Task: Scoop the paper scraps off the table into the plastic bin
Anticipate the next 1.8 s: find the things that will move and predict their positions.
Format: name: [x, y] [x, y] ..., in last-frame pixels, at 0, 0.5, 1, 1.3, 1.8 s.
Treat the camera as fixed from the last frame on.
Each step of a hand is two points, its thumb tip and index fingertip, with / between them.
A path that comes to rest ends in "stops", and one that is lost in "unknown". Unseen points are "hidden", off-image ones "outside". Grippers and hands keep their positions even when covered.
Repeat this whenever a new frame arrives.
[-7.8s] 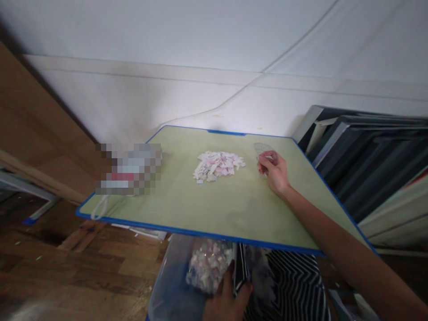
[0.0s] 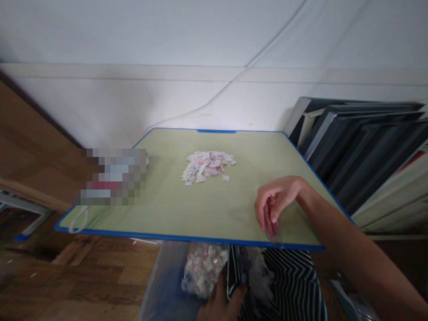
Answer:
clear plastic protractor: [271, 226] [249, 218] [234, 180] [243, 164] [237, 177]
right hand: [277, 226]/[262, 232] [252, 216]/[246, 212] [239, 182]/[238, 178] [243, 167]/[241, 159] [239, 179]/[239, 176]

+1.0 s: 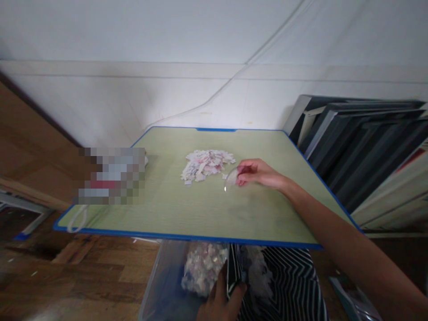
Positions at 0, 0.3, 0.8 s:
clear plastic protractor: [233, 179] [242, 163] [237, 176]
right hand: [239, 181]/[238, 177] [243, 165]/[240, 158] [239, 178]/[239, 175]

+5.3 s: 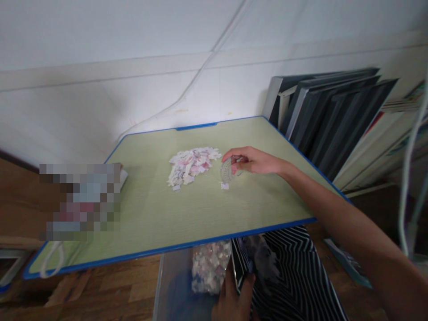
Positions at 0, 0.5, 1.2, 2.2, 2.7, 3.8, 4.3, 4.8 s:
clear plastic protractor: [229, 170] [253, 208] [238, 189] [258, 210] [229, 156] [221, 167] [197, 219] [201, 202]
small white paper scrap: [225, 185] [265, 227] hidden hidden hidden hidden hidden hidden
right hand: [231, 167]/[223, 164] [251, 208]/[241, 209] [238, 185]/[227, 183] [255, 204]/[240, 205] [231, 153]/[228, 147] [223, 165]/[217, 159] [202, 211]/[190, 207] [204, 199]/[195, 193]

